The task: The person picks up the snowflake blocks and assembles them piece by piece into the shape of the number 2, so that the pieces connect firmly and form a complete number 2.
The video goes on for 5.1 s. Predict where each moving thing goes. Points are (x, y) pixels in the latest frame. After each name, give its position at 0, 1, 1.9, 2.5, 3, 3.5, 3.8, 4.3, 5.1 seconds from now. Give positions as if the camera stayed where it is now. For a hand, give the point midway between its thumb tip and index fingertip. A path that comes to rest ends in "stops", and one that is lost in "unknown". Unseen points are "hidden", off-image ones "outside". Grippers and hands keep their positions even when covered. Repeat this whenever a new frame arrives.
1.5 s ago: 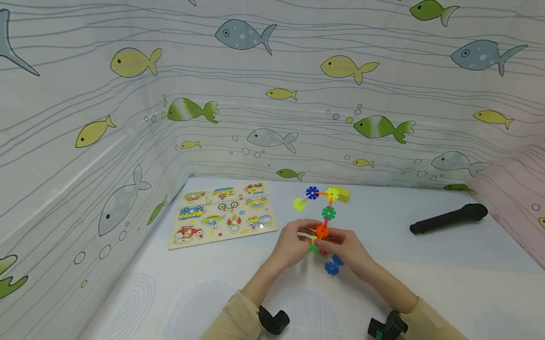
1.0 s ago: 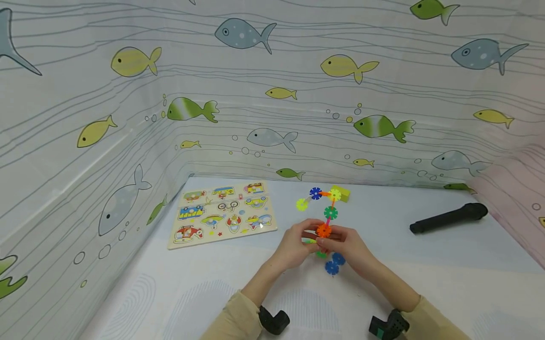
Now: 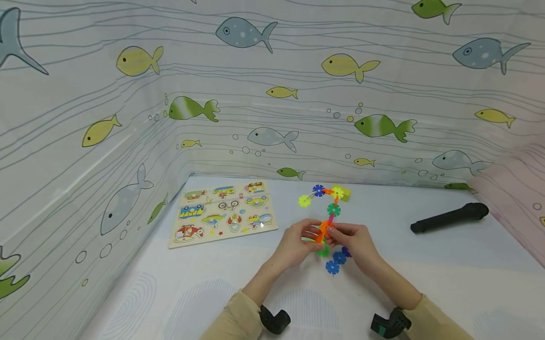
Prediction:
multicolored snowflake block assembly: (334, 210) (336, 216) (330, 211) (328, 208) (324, 204) stops
dark blue snowflake block: (347, 252) (347, 252) (347, 252) (347, 252) (347, 252) (348, 250) (345, 242) (322, 247) (316, 247)
left hand: (319, 235) (321, 235) (320, 231) (318, 229) (316, 225) stops
right hand: (323, 230) (320, 237) (323, 231) (330, 232) (341, 249) (342, 253) (337, 244) (316, 249) (313, 248)

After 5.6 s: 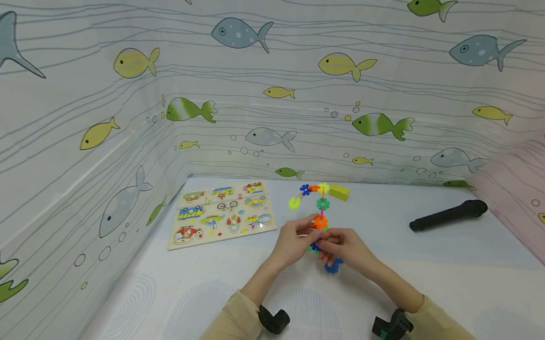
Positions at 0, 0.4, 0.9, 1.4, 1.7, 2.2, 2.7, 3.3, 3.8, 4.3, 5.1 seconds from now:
green snowflake block: (328, 238) (328, 238) (328, 238) (328, 238) (328, 238) (328, 238) (328, 238) (328, 243) (323, 240) (313, 251) (314, 248)
right hand: (312, 246) (313, 245) (312, 244) (323, 228) (324, 227) (323, 227) (326, 236) (323, 245) (321, 241) (312, 250) (306, 250)

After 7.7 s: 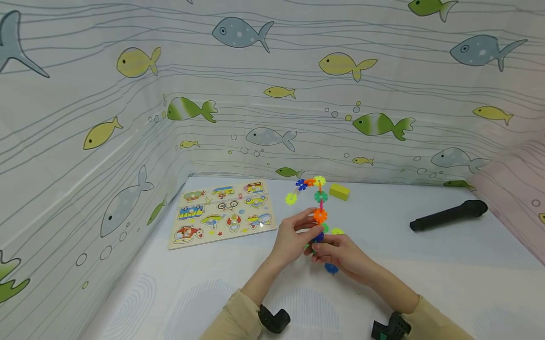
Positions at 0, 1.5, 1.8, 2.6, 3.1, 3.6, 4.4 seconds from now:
multicolored snowflake block assembly: (321, 196) (319, 196) (318, 196) (317, 197) (331, 207) (341, 202) (342, 203)
left hand: (315, 219) (315, 218) (315, 217) (311, 216) (320, 225) (321, 231) (324, 238)
right hand: (307, 247) (305, 252) (305, 252) (307, 241) (324, 226) (331, 220) (334, 221)

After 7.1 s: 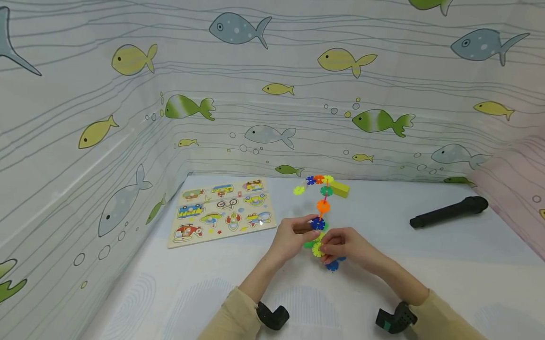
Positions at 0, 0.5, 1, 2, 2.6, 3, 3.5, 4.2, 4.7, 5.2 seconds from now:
multicolored snowflake block assembly: (326, 191) (329, 192) (329, 193) (328, 192) (326, 193) (325, 192) (326, 192) (331, 194) (333, 196) (335, 198)
yellow snowflake block: (318, 249) (312, 249) (311, 248) (313, 247) (313, 243) (308, 240) (307, 239) (310, 240) stops
blue snowflake block: (341, 258) (341, 258) (341, 258) (341, 258) (341, 258) (341, 258) (340, 251) (322, 235) stops
right hand: (316, 249) (311, 247) (309, 246) (310, 247) (316, 240) (330, 245) (332, 253) (318, 242) stops

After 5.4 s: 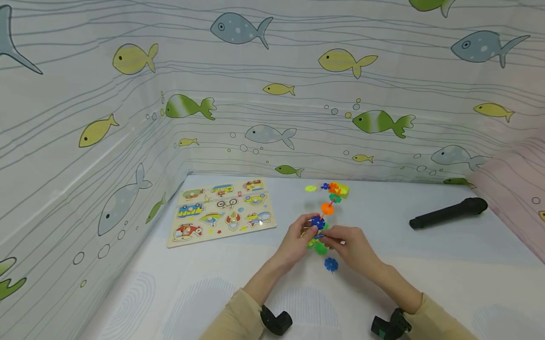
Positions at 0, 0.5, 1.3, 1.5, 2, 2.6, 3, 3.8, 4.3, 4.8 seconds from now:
multicolored snowflake block assembly: (335, 198) (336, 200) (336, 201) (337, 201) (331, 198) (322, 194) (321, 194) (321, 194) (323, 196) (326, 196)
dark blue snowflake block: (318, 223) (319, 226) (319, 227) (319, 226) (316, 224) (307, 218) (306, 218) (305, 218) (307, 219) (309, 221)
yellow snowflake block: (312, 243) (313, 245) (313, 246) (313, 246) (311, 244) hidden hidden (299, 238) hidden hidden
blue snowflake block: (319, 236) (319, 238) (319, 240) (319, 239) (318, 239) (308, 233) stops
blue snowflake block: (331, 264) (331, 264) (331, 264) (331, 264) (331, 264) (331, 264) (331, 263) (330, 249) (324, 237) (323, 235)
left hand: (313, 221) (314, 224) (314, 226) (314, 225) (312, 224) (303, 219) stops
right hand: (316, 242) (319, 241) (319, 241) (319, 242) (313, 244) (321, 249) (322, 266) (323, 251) (318, 242) (316, 238)

